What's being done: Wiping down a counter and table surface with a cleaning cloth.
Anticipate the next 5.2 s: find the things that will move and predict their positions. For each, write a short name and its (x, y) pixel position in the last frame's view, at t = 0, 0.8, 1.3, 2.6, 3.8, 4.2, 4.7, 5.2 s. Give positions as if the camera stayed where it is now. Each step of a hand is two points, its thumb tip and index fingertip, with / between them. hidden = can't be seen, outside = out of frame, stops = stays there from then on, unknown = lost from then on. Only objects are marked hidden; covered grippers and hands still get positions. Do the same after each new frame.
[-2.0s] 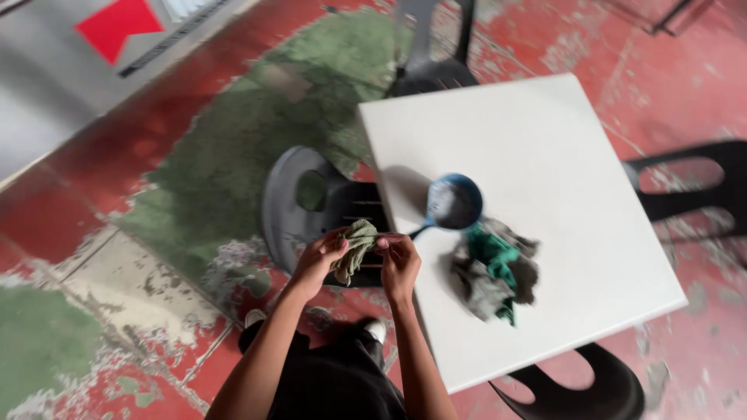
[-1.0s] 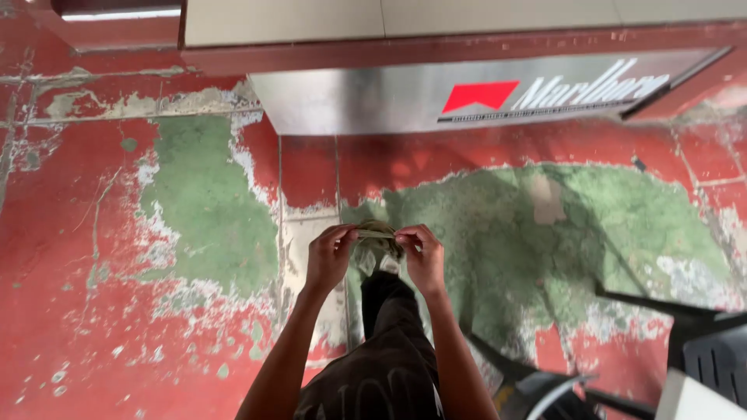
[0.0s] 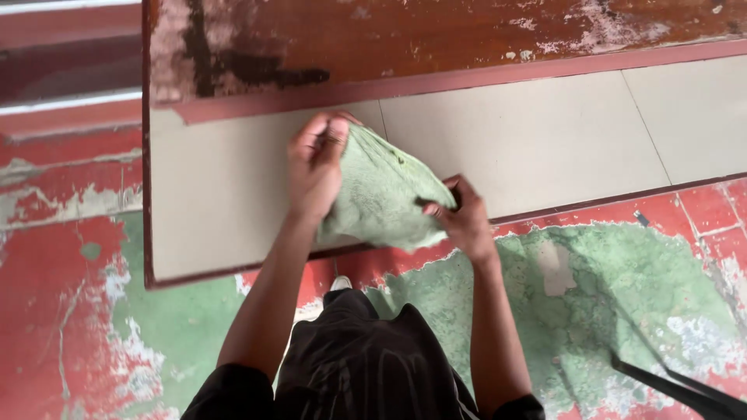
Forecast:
light green cleaning cloth: (379, 192) (361, 191) (378, 150) (351, 134) (385, 157) (348, 140) (231, 127) (365, 104)
left hand: (343, 120)/(355, 129) (363, 207)/(347, 177) (380, 167)/(356, 137) (356, 131)/(327, 107) (383, 163)/(361, 138) (341, 144)/(323, 118) (183, 120)/(176, 117) (341, 93)/(334, 100)
right hand: (423, 204)/(434, 192) (380, 189)/(389, 165) (396, 148)/(402, 123) (361, 127)/(355, 105) (390, 162)/(396, 131) (360, 133)/(372, 111) (229, 137)/(224, 118) (378, 94)/(389, 87)

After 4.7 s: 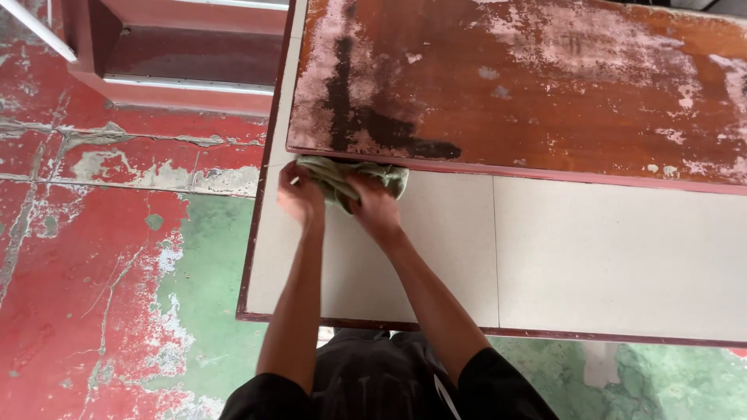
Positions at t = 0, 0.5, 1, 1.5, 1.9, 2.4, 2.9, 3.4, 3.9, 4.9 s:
light green cleaning cloth: (348, 183) (481, 188) (417, 178) (331, 174) (426, 182) (396, 228) (456, 265) (483, 220) (537, 294) (408, 242)
left hand: (305, 167)/(299, 162) (458, 171)/(449, 176) (394, 170)/(387, 165) (300, 155)/(296, 153) (410, 174)/(395, 158) (378, 232)/(359, 210) (440, 293)/(414, 236) (478, 225)/(470, 196) (534, 319)/(524, 273) (396, 261)/(381, 218)
right hand: (346, 196)/(346, 176) (498, 183)/(512, 179) (435, 170)/(448, 163) (333, 180)/(336, 165) (445, 199)/(457, 180) (408, 233)/(436, 204) (468, 299)/(517, 245) (485, 226)/(512, 194) (549, 297)/(567, 266) (412, 259)/(430, 222)

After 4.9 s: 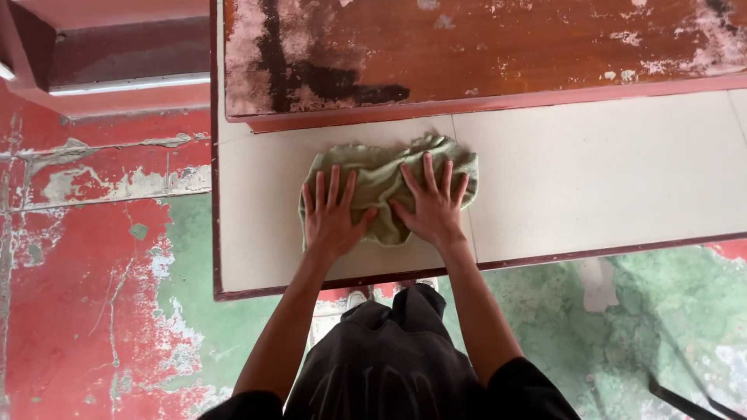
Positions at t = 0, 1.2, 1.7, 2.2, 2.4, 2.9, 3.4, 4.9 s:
light green cleaning cloth: (385, 190) (438, 164) (431, 214) (423, 196) (428, 204) (431, 163) (293, 177) (320, 183)
left hand: (375, 211)/(352, 170) (435, 167)/(435, 139) (423, 216)/(406, 178) (417, 194)/(402, 163) (417, 202)/(387, 170) (426, 165)/(425, 140) (276, 180)/(251, 158) (301, 183)/(283, 157)
right hand: (392, 207)/(404, 166) (448, 156)/(462, 127) (436, 222)/(443, 182) (433, 203)/(441, 168) (442, 212)/(451, 175) (437, 156)/(441, 124) (282, 175)/(288, 137) (327, 175)/(329, 146)

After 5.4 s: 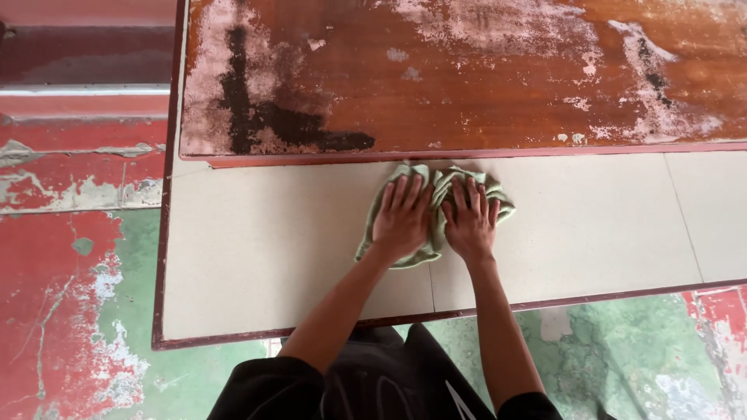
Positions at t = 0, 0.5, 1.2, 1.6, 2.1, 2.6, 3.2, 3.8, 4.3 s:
light green cleaning cloth: (432, 213) (278, 254) (221, 265) (226, 188) (230, 295) (401, 283) (241, 298) (419, 313) (365, 320)
left hand: (430, 217)/(425, 186) (271, 254)/(246, 221) (202, 261)/(168, 232) (212, 180)/(177, 151) (214, 293)/(170, 273) (394, 287)/(375, 255) (220, 314)/(204, 281) (408, 325)/(416, 301) (357, 344)/(370, 309)
right hand: (442, 202)/(452, 179) (286, 250)/(292, 213) (235, 289)/(232, 249) (232, 205)/(234, 177) (250, 317)/(244, 281) (417, 307)/(417, 284) (242, 308)/(246, 281) (440, 315)/(447, 291) (407, 321)/(438, 324)

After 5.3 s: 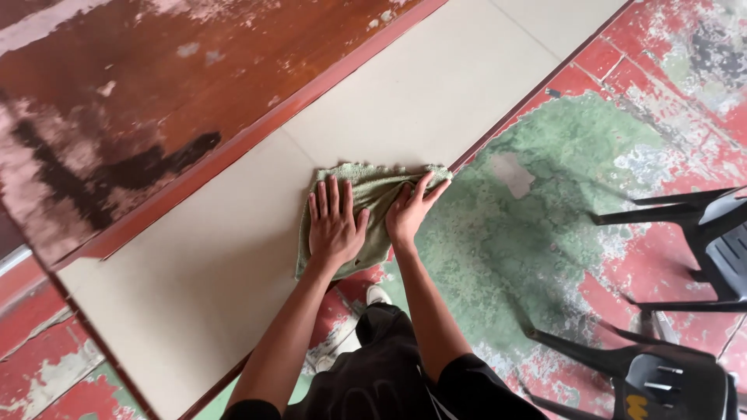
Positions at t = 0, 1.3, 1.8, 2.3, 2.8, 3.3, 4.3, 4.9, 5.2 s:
light green cleaning cloth: (366, 215) (279, 233) (326, 152) (314, 159) (296, 156) (346, 120) (342, 124) (318, 165) (321, 154)
left hand: (366, 212)/(344, 179) (250, 222)/(221, 201) (318, 159)/(302, 135) (284, 158)/(275, 154) (271, 161)/(267, 169) (319, 109)/(310, 118) (328, 124)/(315, 120) (292, 200)/(264, 179) (315, 179)/(282, 161)
right hand: (408, 188)/(433, 169) (293, 240)/(300, 203) (321, 137)/(326, 107) (317, 132)/(318, 123) (307, 129)/(314, 123) (355, 95)/(355, 98) (343, 99)/(349, 101) (342, 163)/(331, 146) (324, 177)/(314, 124)

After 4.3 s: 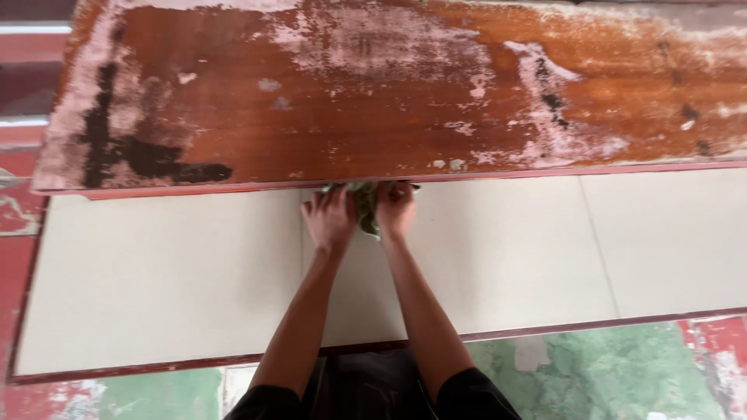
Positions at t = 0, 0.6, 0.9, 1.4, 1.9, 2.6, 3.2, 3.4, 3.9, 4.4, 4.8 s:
light green cleaning cloth: (365, 203) (304, 234) (318, 224) (352, 280) (354, 226) (346, 286) (375, 244) (402, 289) (340, 259) (335, 226) (448, 263)
left hand: (350, 197)/(343, 187) (263, 247)/(253, 215) (299, 241)/(284, 207) (337, 303)/(320, 259) (331, 235)/(308, 203) (333, 307)/(310, 261) (366, 255)/(344, 217) (396, 304)/(401, 274) (327, 260)/(320, 230) (327, 225)/(306, 201) (445, 274)/(444, 241)
right hand: (382, 183)/(389, 185) (323, 248)/(326, 227) (304, 246)/(330, 195) (375, 290)/(391, 254) (366, 223)/(381, 189) (359, 290)/(377, 253) (391, 254)/(406, 225) (415, 305)/(417, 276) (337, 268)/(333, 241) (332, 234)/(327, 208) (462, 260)/(462, 243)

